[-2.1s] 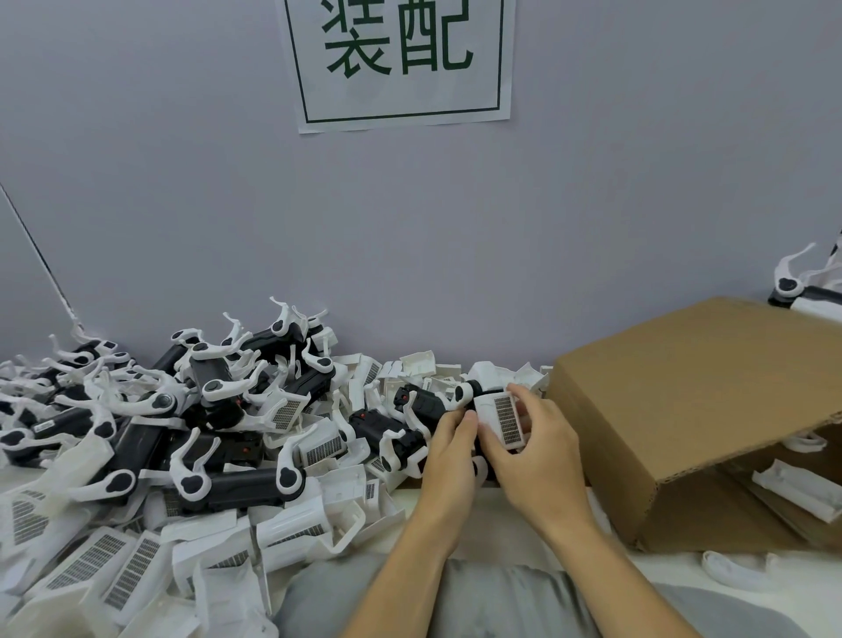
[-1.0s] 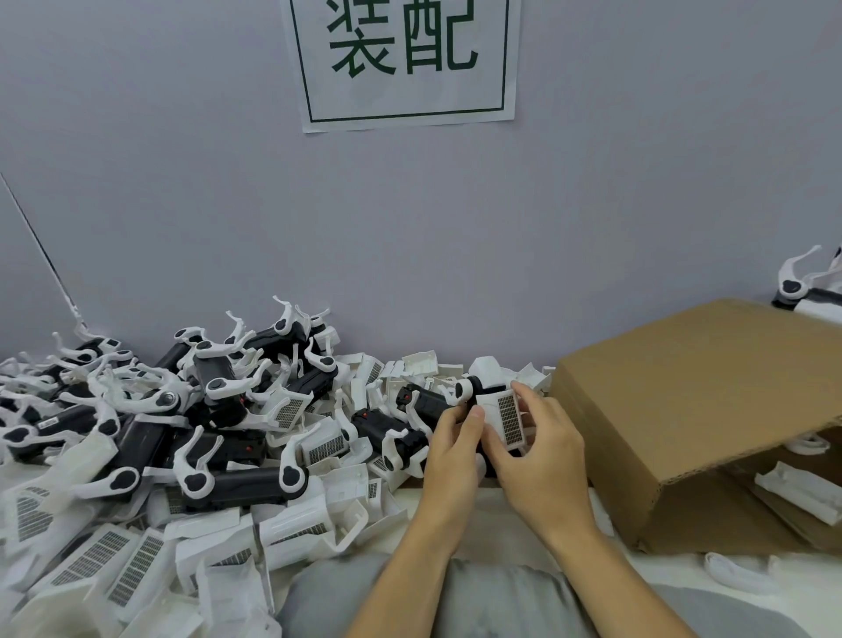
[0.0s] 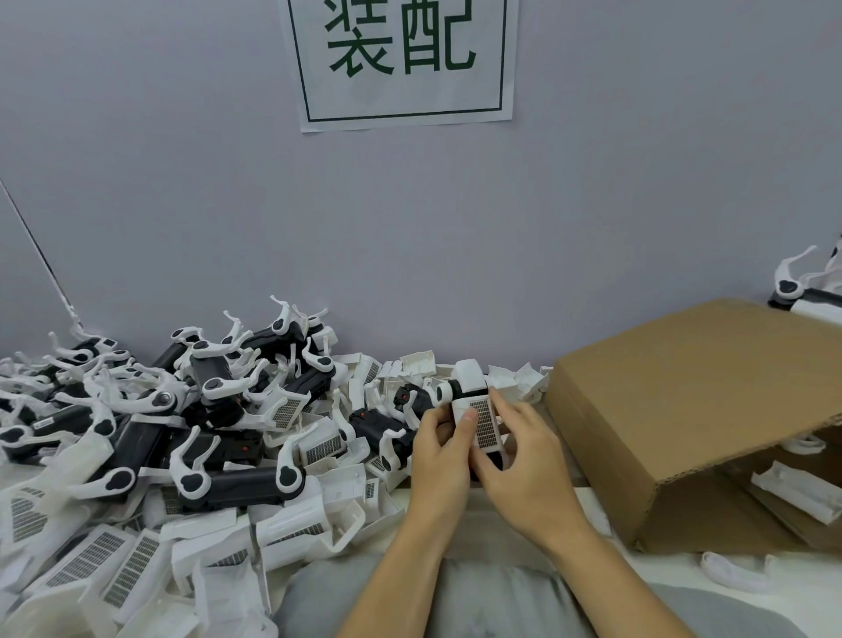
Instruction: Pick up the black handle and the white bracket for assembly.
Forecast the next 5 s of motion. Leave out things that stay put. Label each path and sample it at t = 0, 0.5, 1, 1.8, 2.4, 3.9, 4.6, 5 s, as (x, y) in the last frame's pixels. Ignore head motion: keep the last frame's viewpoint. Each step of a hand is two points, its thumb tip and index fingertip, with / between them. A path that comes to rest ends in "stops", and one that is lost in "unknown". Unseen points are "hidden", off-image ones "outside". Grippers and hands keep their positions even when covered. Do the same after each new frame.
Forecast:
black handle with white arms: (479, 421) (483, 423) (487, 438) (486, 429) (490, 408) (499, 419) (519, 421) (441, 417)
white bracket with grille: (479, 424) (482, 418) (487, 435) (486, 427) (494, 402) (501, 435) (508, 438) (424, 417)
left hand: (470, 410)/(470, 405) (480, 416)/(489, 407) (475, 404)/(500, 426) (479, 419)/(500, 415) (474, 413)/(485, 403) (509, 437)/(514, 436) (510, 441)/(513, 414) (429, 388)/(453, 397)
right hand: (467, 433)/(479, 382) (492, 416)/(475, 406) (492, 407)/(469, 439) (495, 411)/(476, 420) (481, 432)/(488, 398) (505, 427)/(516, 386) (519, 389)/(525, 388) (561, 401)/(560, 378)

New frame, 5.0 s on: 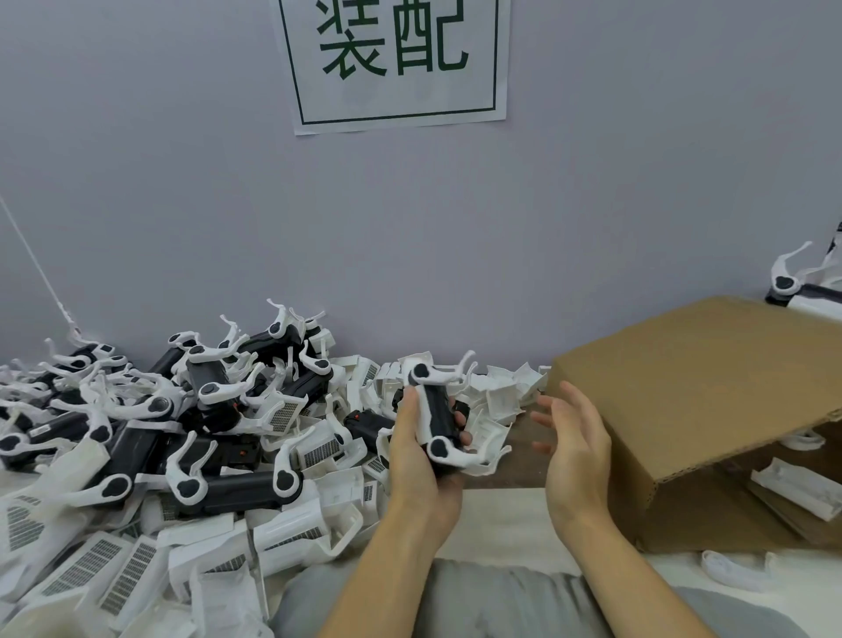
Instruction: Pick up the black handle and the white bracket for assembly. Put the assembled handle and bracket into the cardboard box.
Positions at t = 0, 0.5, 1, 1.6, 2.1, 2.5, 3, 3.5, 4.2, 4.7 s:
black handle with white arms: (438, 418) (441, 420) (456, 406) (497, 407) (839, 178) hidden hidden hidden hidden hidden
white bracket with grille: (421, 418) (437, 406) (451, 394) (493, 441) hidden hidden hidden hidden hidden hidden
black handle with white arms: (371, 429) (371, 429) (371, 429) (371, 429) (371, 429) (363, 413) (392, 411) (452, 393) (475, 408) (448, 415)
left hand: (426, 389)/(451, 398) (427, 385)/(467, 402) (454, 406)/(461, 408) (442, 370)/(466, 369) (446, 414)/(452, 390) (433, 411)/(441, 403) (370, 392)/(370, 416) (387, 347)/(404, 359) (483, 406)/(483, 396) (439, 395)/(457, 407)
right hand: (559, 401)/(557, 378) (554, 407)/(542, 383) (511, 412)/(500, 397) (521, 401)/(493, 434) (823, 180)/(752, 227) (498, 429)/(480, 414) (497, 458)/(473, 448) (459, 449)/(462, 388) (459, 463)/(484, 422) (439, 455)/(463, 434)

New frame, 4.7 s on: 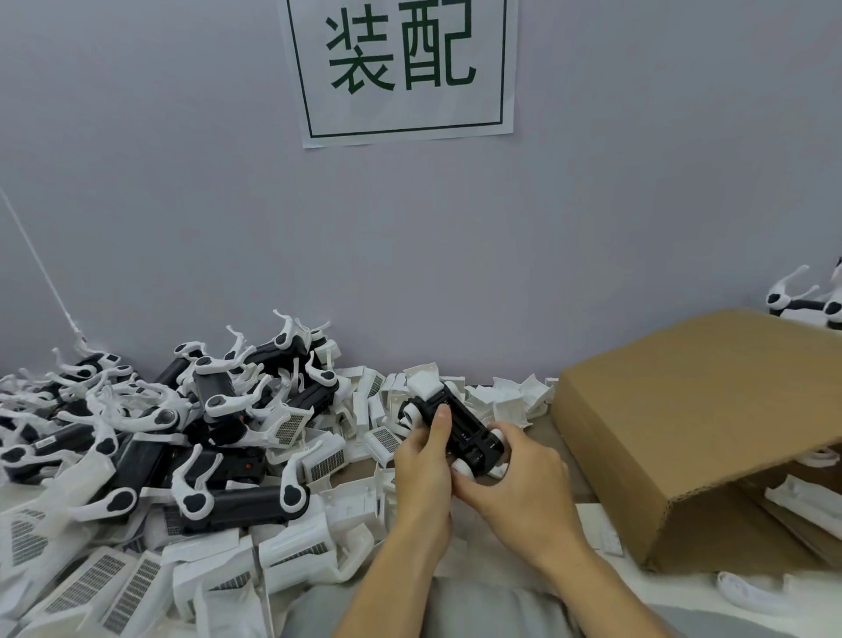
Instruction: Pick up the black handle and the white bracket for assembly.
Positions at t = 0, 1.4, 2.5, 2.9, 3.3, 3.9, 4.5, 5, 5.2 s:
black handle with white arms: (457, 429) (510, 438) (429, 424) (453, 421) (467, 425) stops
left hand: (446, 408)/(465, 420) (491, 466)/(514, 445) (414, 403)/(449, 406) (434, 411)/(476, 414) (461, 413)/(483, 412) (459, 413)/(481, 413) stops
right hand: (447, 470)/(471, 449) (492, 423)/(514, 412) (460, 449)/(466, 436) (463, 448)/(455, 454) (462, 456)/(450, 441) (468, 469)/(450, 442) (470, 466)/(452, 437) stops

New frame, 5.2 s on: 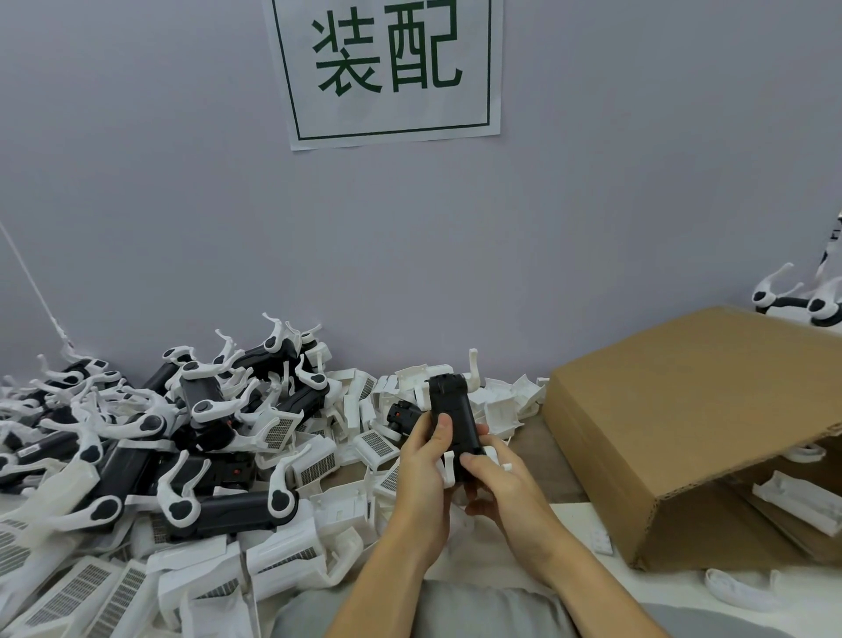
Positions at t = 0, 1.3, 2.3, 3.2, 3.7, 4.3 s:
black handle with white arms: (455, 422) (433, 417) (438, 418) (410, 436) (455, 443) (457, 450)
white bracket with grille: hidden hidden hidden (486, 434) (503, 432) (477, 446)
left hand: (450, 413)/(469, 408) (444, 415)/(445, 406) (437, 404)/(448, 406) (419, 407)/(401, 407) (435, 427)/(469, 423) (471, 420)/(475, 407)
right hand: (458, 462)/(444, 434) (464, 448)/(462, 421) (493, 418)/(465, 424) (465, 449)/(485, 417) (486, 431)/(507, 396) (448, 442)/(474, 418)

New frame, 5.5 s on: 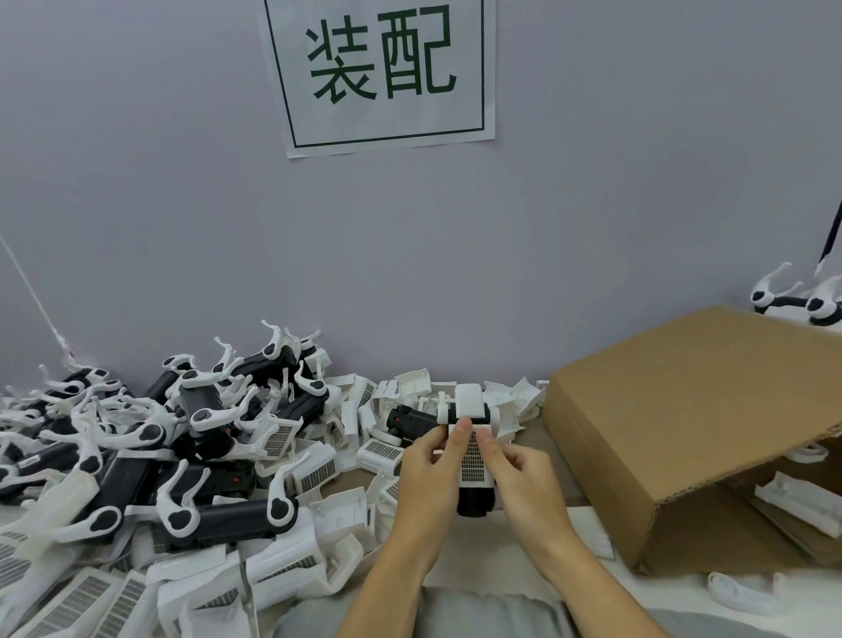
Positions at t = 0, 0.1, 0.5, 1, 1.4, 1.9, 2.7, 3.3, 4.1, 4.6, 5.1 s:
black handle with white arms: (472, 458) (474, 459) (472, 460) (479, 441) (480, 434) (475, 429) (488, 427) (471, 444) (466, 429) (481, 420) (469, 469)
white bracket with grille: (472, 456) (475, 458) (474, 458) (479, 440) (480, 429) (475, 425) (496, 407) (446, 441) (464, 414) (491, 402) hidden
left hand: (467, 416)/(485, 436) (466, 418)/(488, 436) (464, 421)/(485, 437) (464, 430)/(483, 455) (472, 437)/(495, 433) (483, 439)/(486, 425) (445, 407)/(415, 394) (474, 426)/(433, 381) (408, 403)/(420, 407) (447, 403)/(438, 388) (453, 420)/(460, 406)
right hand: (479, 427)/(452, 450) (478, 426)/(459, 452) (477, 427)/(461, 460) (481, 445)/(473, 426) (486, 431)/(477, 419) (489, 425)/(489, 420) (531, 423)/(504, 436) (499, 463)/(457, 474) (490, 446)/(510, 402) (521, 417)/(495, 433) (472, 484)/(467, 488)

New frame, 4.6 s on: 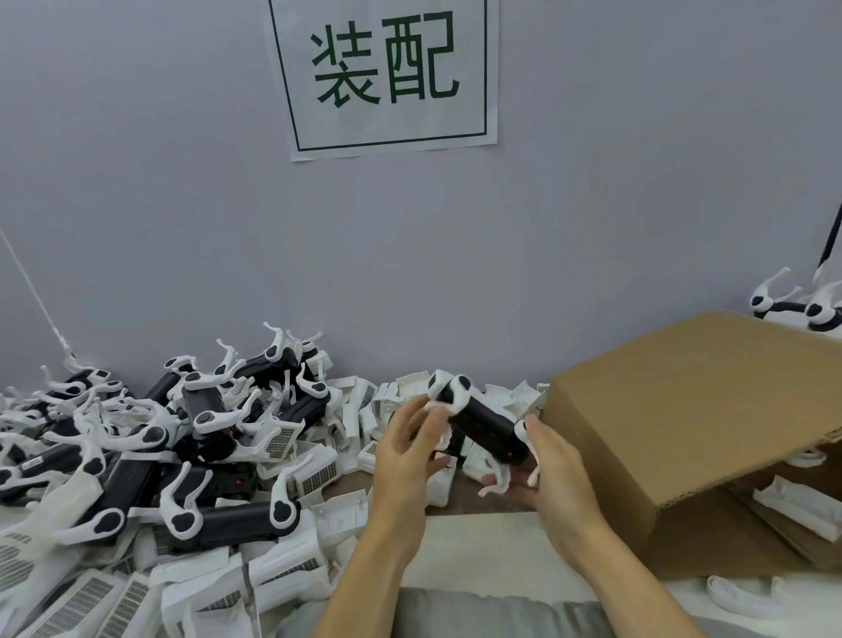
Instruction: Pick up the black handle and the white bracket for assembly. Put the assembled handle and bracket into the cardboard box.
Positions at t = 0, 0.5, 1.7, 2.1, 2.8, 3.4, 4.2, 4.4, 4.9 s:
black handle with white arms: (483, 424) (471, 473) hidden hidden hidden hidden hidden hidden hidden
black handle with white arms: (450, 441) (450, 441) (412, 426) (413, 368) (427, 405) (440, 449) (448, 442) (438, 436) (460, 430)
left hand: (449, 406)/(440, 391) (455, 424)/(461, 409) (492, 494)/(503, 499) (498, 477)/(511, 490) (426, 404)/(469, 413) (420, 409)/(447, 429) (456, 420)/(468, 420) (455, 422)/(456, 416) (484, 456)/(488, 427)
right hand: (522, 421)/(497, 437) (474, 487)/(468, 491) (438, 429)/(442, 406) (473, 367)/(466, 377) (460, 474)/(418, 446) (483, 434)/(433, 474) (437, 489)/(455, 434) (435, 484)/(441, 440) (465, 450)/(487, 396)

